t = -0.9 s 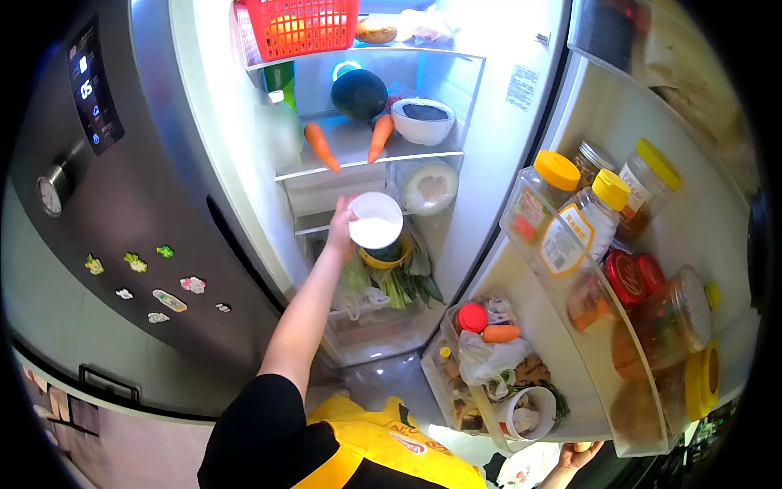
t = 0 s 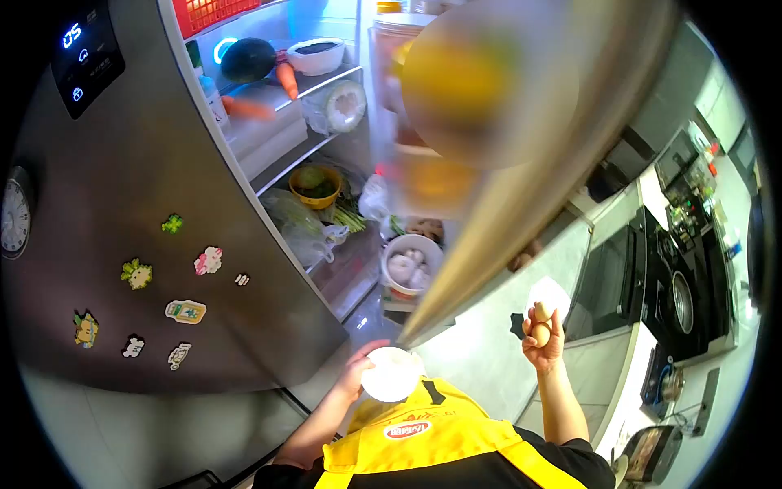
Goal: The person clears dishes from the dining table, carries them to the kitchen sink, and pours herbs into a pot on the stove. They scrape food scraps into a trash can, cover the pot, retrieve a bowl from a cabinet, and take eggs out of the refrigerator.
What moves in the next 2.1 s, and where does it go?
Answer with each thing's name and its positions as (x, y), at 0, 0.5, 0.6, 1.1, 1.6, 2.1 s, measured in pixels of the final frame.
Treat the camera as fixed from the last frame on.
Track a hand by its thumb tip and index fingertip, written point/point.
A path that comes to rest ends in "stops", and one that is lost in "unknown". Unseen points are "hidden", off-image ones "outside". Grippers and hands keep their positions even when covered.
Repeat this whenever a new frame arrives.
white bowl: (391, 373) (432, 355) (444, 345) (524, 285) (566, 265) (535, 208)
brown egg: (542, 312) (568, 368) (568, 376) (564, 330) (562, 290) (529, 232)
brown egg: (540, 334) (560, 389) (559, 397) (566, 347) (566, 306) (545, 266)
dark gray refrigerator door: (501, 183) (334, 164) stops
left hand: (373, 365)/(386, 343) (416, 345)/(430, 343) (428, 337)/(442, 334) (514, 281)/(521, 286) (558, 260)/(554, 264) (524, 201)/(528, 208)
right hand: (558, 309)/(540, 304) (580, 367)/(566, 363) (580, 375)/(566, 372) (573, 324)/(561, 330) (569, 285)/(558, 290) (550, 250)/(541, 255)

